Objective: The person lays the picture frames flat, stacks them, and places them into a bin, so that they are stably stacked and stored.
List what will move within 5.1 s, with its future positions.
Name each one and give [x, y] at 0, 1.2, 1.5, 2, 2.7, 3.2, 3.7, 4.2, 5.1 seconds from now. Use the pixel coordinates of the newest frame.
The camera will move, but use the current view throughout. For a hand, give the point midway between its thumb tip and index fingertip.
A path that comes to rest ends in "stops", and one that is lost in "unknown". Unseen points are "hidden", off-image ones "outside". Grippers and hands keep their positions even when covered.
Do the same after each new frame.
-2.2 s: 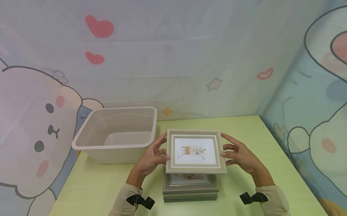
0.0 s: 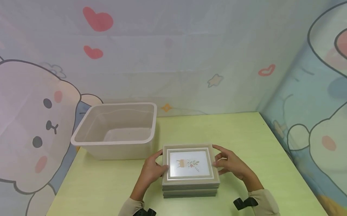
beige plastic bin: [117, 130] [117, 130] [117, 130] [117, 130] [117, 130] [117, 130] [117, 130] [118, 130] [139, 126]
left hand: [164, 155] [165, 157] [165, 157] [158, 157] [134, 153] [120, 146] [101, 143] [93, 141] [110, 138]
right hand: [209, 151] [208, 152] [208, 152] [210, 149] [195, 155] [191, 163] stops

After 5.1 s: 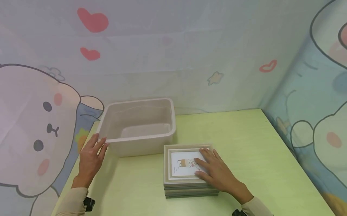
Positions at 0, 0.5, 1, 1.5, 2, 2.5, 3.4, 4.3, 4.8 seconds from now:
beige plastic bin: [139, 127] [155, 124] [172, 121] [182, 120] [187, 120] stops
left hand: [110, 140] [124, 137] [141, 133] [151, 132] [156, 132] [156, 132] [158, 144] [163, 153] [164, 154]

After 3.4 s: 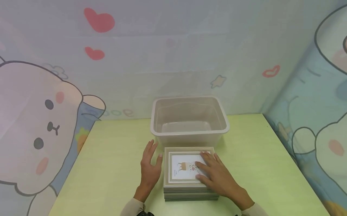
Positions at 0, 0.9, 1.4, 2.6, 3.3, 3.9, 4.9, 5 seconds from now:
left hand: [159, 145] [164, 155] [164, 155] stops
right hand: [193, 165] [201, 156] [209, 154] [209, 157] stops

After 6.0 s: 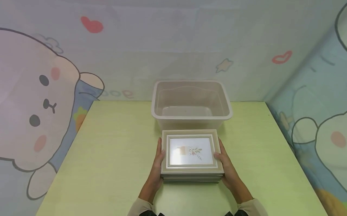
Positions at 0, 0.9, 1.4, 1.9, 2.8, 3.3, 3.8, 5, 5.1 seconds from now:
beige picture frame with deer print: [191, 151] [190, 150] [189, 148] [190, 145] [193, 144] [192, 145] [192, 144] [191, 139] [192, 138]
stack of beige picture frames: [191, 178] [190, 177] [189, 176] [190, 174] [192, 174] [192, 175] [191, 175] [190, 171] [190, 170]
left hand: [162, 141] [160, 139] [158, 136] [158, 133] [159, 132] [159, 131] [159, 131] [158, 125] [158, 124]
right hand: [213, 142] [212, 139] [214, 137] [215, 135] [219, 133] [218, 133] [218, 132] [219, 127] [219, 126]

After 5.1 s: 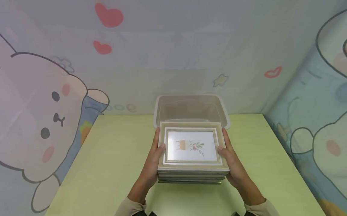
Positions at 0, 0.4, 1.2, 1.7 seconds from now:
beige picture frame with deer print: [192, 146] [191, 137] [191, 119] [191, 107]
stack of beige picture frames: [191, 177] [191, 169] [190, 150] [191, 138]
left hand: [160, 133] [158, 125] [159, 107] [161, 98]
right hand: [218, 134] [218, 126] [216, 108] [215, 100]

